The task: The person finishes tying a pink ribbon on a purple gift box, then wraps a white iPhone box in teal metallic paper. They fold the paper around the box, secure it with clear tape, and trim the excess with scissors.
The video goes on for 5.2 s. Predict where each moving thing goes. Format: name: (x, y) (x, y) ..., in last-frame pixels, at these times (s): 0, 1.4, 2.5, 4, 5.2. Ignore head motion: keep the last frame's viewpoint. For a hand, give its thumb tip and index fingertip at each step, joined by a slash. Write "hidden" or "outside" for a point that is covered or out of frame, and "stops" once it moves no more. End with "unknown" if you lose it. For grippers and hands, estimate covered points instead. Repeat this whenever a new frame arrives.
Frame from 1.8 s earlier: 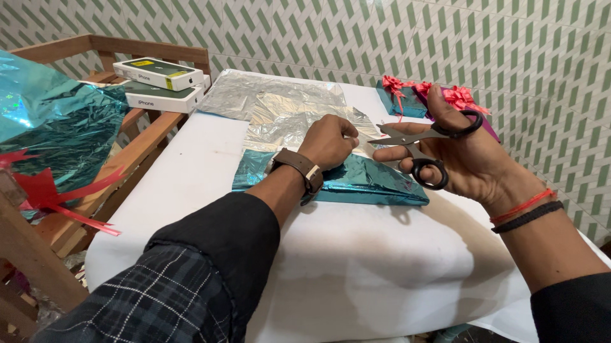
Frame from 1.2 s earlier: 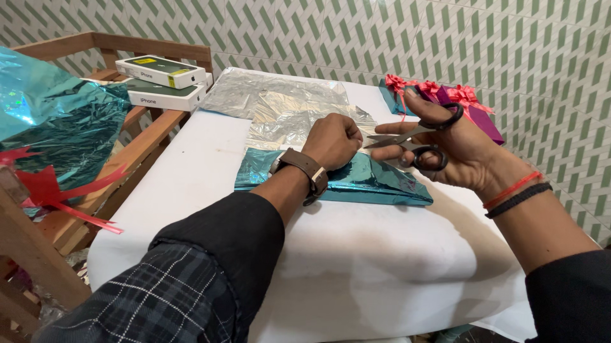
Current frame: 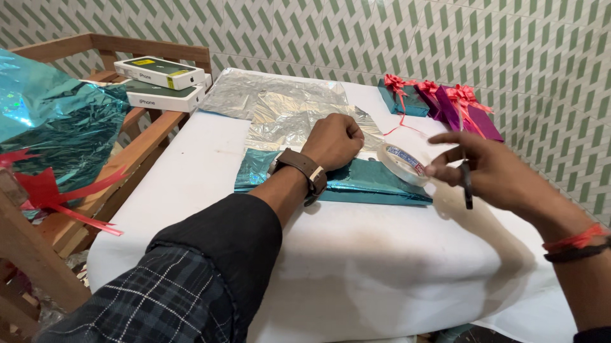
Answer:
black-handled scissors: (466, 176) (413, 142) (471, 164) (482, 182) (482, 182)
roll of clear tape: (403, 164) hidden (459, 163) stops
left hand: (359, 142)/(358, 142) (360, 137)/(360, 137) (367, 122)/(354, 131) stops
right hand: (424, 171)/(433, 145) (429, 94)/(386, 134) (439, 178)/(480, 106) (478, 96)/(460, 126) (419, 130)/(413, 127)

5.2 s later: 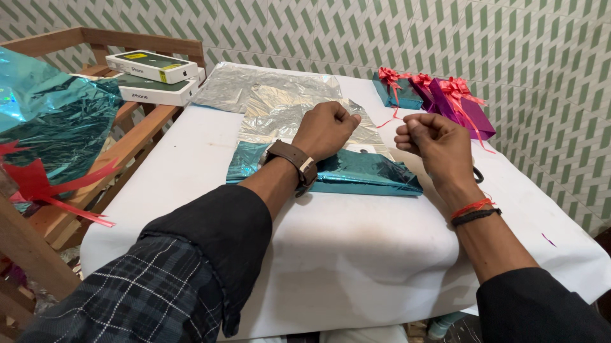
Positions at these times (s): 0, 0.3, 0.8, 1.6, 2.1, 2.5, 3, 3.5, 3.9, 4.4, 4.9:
small piece of clear tape: (356, 117) (356, 117) (357, 117) (371, 117) (380, 124) (381, 125) (380, 128) (376, 124) (377, 129) (377, 131) (362, 114)
left hand: (359, 118)/(346, 126) (359, 118)/(346, 126) (359, 118)/(347, 126) (374, 119)/(349, 131) (376, 127)/(347, 114) (376, 127)/(348, 113) (375, 129)/(349, 113) (375, 129)/(348, 116) (374, 130)/(348, 116) (375, 135)/(350, 120) (348, 120)/(348, 123)
right hand: (412, 123)/(406, 120) (413, 116)/(406, 130) (439, 112)/(443, 110) (408, 94)/(386, 111) (393, 114)/(379, 119) (392, 119)/(377, 121) (391, 129)/(383, 115) (392, 125)/(388, 115) (392, 118)/(386, 138) (382, 131)/(384, 145) (372, 113)/(366, 117)

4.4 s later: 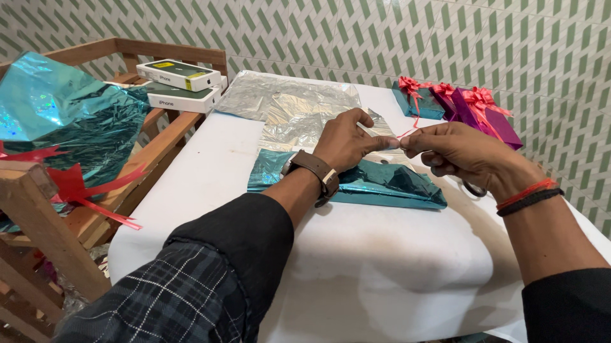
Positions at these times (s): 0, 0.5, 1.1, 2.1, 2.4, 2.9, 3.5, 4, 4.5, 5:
small piece of clear tape: (398, 141) (383, 124) (383, 123) (363, 129) (362, 133) (361, 129) (356, 136) (353, 145) (342, 156) (343, 153)
left hand: (396, 146)/(369, 129) (368, 130)/(367, 132) (360, 163)/(341, 156) (351, 162)/(346, 156) (342, 144)/(346, 141) (349, 131)/(343, 135) (351, 140)/(337, 129) (339, 164)/(330, 160) (333, 158)/(329, 156) (334, 155)/(332, 153)
right hand: (403, 142)/(405, 156) (393, 123)/(388, 128) (388, 122)/(384, 127) (370, 129)/(365, 137) (367, 131)/(364, 138) (369, 129)/(364, 135) (361, 135)/(359, 139) (353, 146)/(354, 149) (348, 155)/(349, 160) (350, 158)/(352, 161)

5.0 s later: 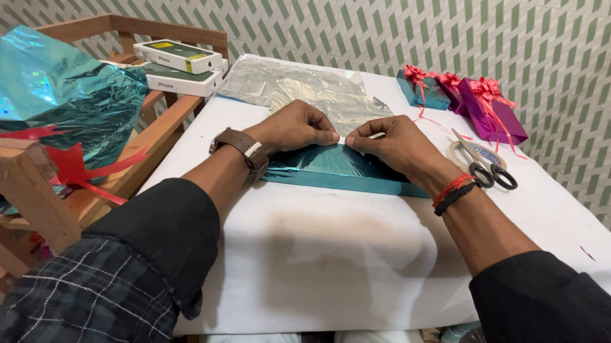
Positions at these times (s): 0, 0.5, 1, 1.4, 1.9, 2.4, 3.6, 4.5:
teal metallic wrapping sheet with silver back: (341, 155) (341, 155) (341, 155) (341, 155) (341, 155) (341, 155) (346, 152) (345, 121)
left hand: (334, 141)/(332, 140) (333, 141)/(334, 139) (333, 140)/(334, 137) (333, 139)/(334, 136) (299, 120)/(291, 123) (272, 134)/(271, 127) (348, 152)/(335, 149) (349, 153)/(331, 150)
right hand: (349, 144)/(352, 148) (348, 139)/(355, 133) (345, 138)/(347, 135) (345, 143)/(351, 132) (348, 146)/(344, 132) (349, 149)/(348, 136) (357, 118)/(362, 106) (365, 61)/(375, 60)

